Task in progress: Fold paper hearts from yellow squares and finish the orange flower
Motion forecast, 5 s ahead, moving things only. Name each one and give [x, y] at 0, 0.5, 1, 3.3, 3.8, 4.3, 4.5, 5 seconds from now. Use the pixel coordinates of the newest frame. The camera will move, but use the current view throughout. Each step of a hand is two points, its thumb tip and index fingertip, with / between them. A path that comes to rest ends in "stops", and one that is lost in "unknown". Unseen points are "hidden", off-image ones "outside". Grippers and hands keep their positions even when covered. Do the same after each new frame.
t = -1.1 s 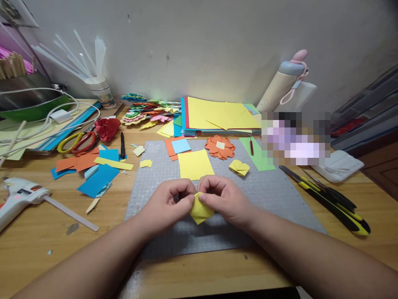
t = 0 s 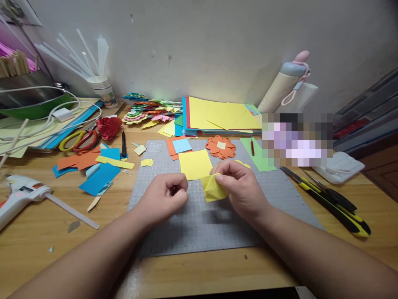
folded yellow paper heart: [214, 188] [193, 175] [195, 180] [219, 184] [219, 183] [188, 214] [188, 212] [185, 173]
folded yellow paper heart: [240, 167] [240, 167] [240, 167] [220, 181] [221, 179] [189, 208] [192, 200] [207, 172]
left hand: [183, 194]/[180, 199] [191, 180]/[183, 180] [194, 180]/[190, 177] unknown
right hand: [213, 179]/[217, 183] [204, 178]/[207, 168] [203, 179]/[205, 183] [224, 178]/[225, 182] [225, 178]/[225, 182] [201, 214]/[197, 224] [201, 211]/[194, 217] [214, 168]/[216, 175]

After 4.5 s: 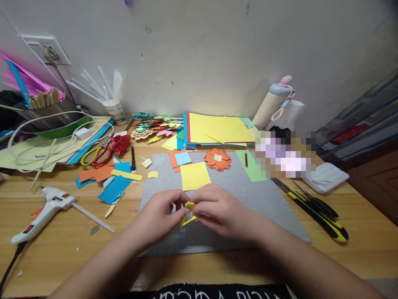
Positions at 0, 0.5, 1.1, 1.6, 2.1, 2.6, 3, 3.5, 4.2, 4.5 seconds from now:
folded yellow paper heart: [188, 218] [186, 185] [188, 189] [188, 192] [188, 195] stops
folded yellow paper heart: [190, 208] [204, 184] [201, 185] [199, 187] [199, 189] stops
left hand: [189, 208]/[190, 207] [185, 188]/[180, 191] [190, 193]/[186, 197] [191, 193]/[188, 192] [192, 191]/[189, 197] stops
right hand: [198, 217]/[193, 222] [210, 181]/[212, 186] [207, 183]/[210, 189] [204, 185]/[208, 191] [204, 187]/[208, 193] stops

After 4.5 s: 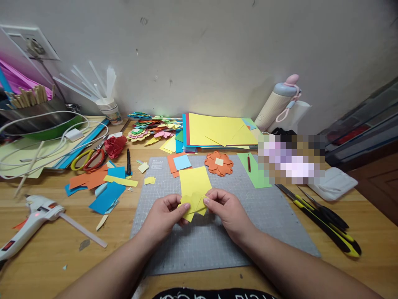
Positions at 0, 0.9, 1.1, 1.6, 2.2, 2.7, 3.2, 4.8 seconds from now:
folded yellow paper heart: [188, 208] [188, 215] [188, 216] [187, 215] [182, 210] [190, 214] [192, 216] [246, 183]
folded yellow paper heart: [199, 203] [199, 210] [200, 210] [199, 209] [192, 209] [197, 214] [197, 222] [250, 185]
left hand: [195, 205]/[188, 211] [197, 213]/[194, 213] [197, 216]/[193, 216] [197, 215]/[192, 217] [192, 211]/[188, 214] [193, 216]/[193, 205] [195, 213]/[196, 214] [185, 208]/[186, 201]
right hand: [204, 199]/[209, 206] [202, 204]/[209, 210] [203, 203]/[207, 209] [202, 204]/[209, 209] [199, 211]/[203, 205] [203, 212]/[204, 216] [200, 213]/[204, 216] [248, 177]/[253, 181]

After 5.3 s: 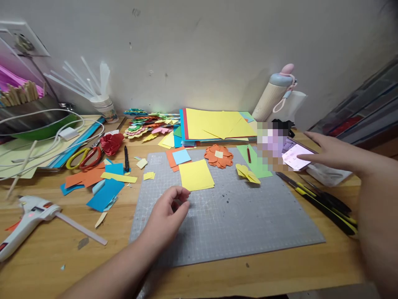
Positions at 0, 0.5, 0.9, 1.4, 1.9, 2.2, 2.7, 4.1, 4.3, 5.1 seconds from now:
yellow paper square: [196, 175] [196, 175] [196, 175] [196, 175] [196, 175] [196, 175] [196, 174] [200, 214] [200, 215] [202, 210]
left hand: [188, 202]/[189, 197] [188, 203]/[190, 199] [187, 204]/[191, 200] [188, 205]/[191, 201] [186, 203]/[190, 200] [183, 204]/[191, 191] [184, 204]/[192, 191] [200, 230]/[198, 239] [197, 225]/[190, 233] [195, 222]/[203, 218]

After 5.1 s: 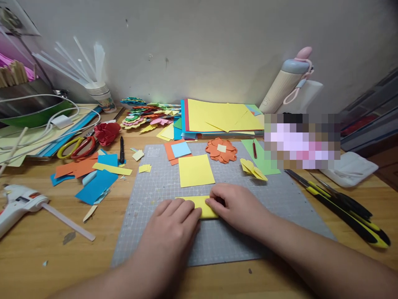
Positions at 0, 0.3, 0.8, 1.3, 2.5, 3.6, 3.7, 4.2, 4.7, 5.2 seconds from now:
left hand: [192, 220]/[201, 216] [184, 223]/[198, 213] [186, 238]/[199, 221] [189, 242]/[193, 219] [189, 238]/[195, 217] [189, 238]/[194, 217] [189, 237]/[192, 216] [190, 234]/[191, 216] [189, 232]/[192, 218] [191, 230]/[192, 216]
right hand: [211, 199]/[216, 206] [212, 198]/[215, 203] [213, 201]/[216, 206] [212, 198]/[214, 204] [212, 197]/[210, 201] [201, 206]/[196, 202] [201, 206]/[195, 202] [202, 213]/[196, 212] [202, 231]/[200, 236] [222, 235]/[227, 244]

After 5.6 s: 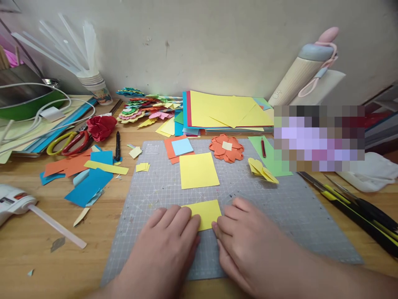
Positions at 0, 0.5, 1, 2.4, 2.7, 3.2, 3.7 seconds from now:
left hand: [193, 234]/[200, 229] [190, 247]/[208, 235] [160, 256]/[180, 249] [184, 221]/[192, 223] [184, 221]/[193, 223] [184, 224]/[193, 222] [186, 229]/[191, 212]
right hand: [219, 240]/[226, 252] [224, 240]/[229, 246] [225, 239]/[234, 249] [210, 250]/[198, 240] [214, 245]/[204, 239] [237, 237]/[225, 235] [218, 222]/[226, 229]

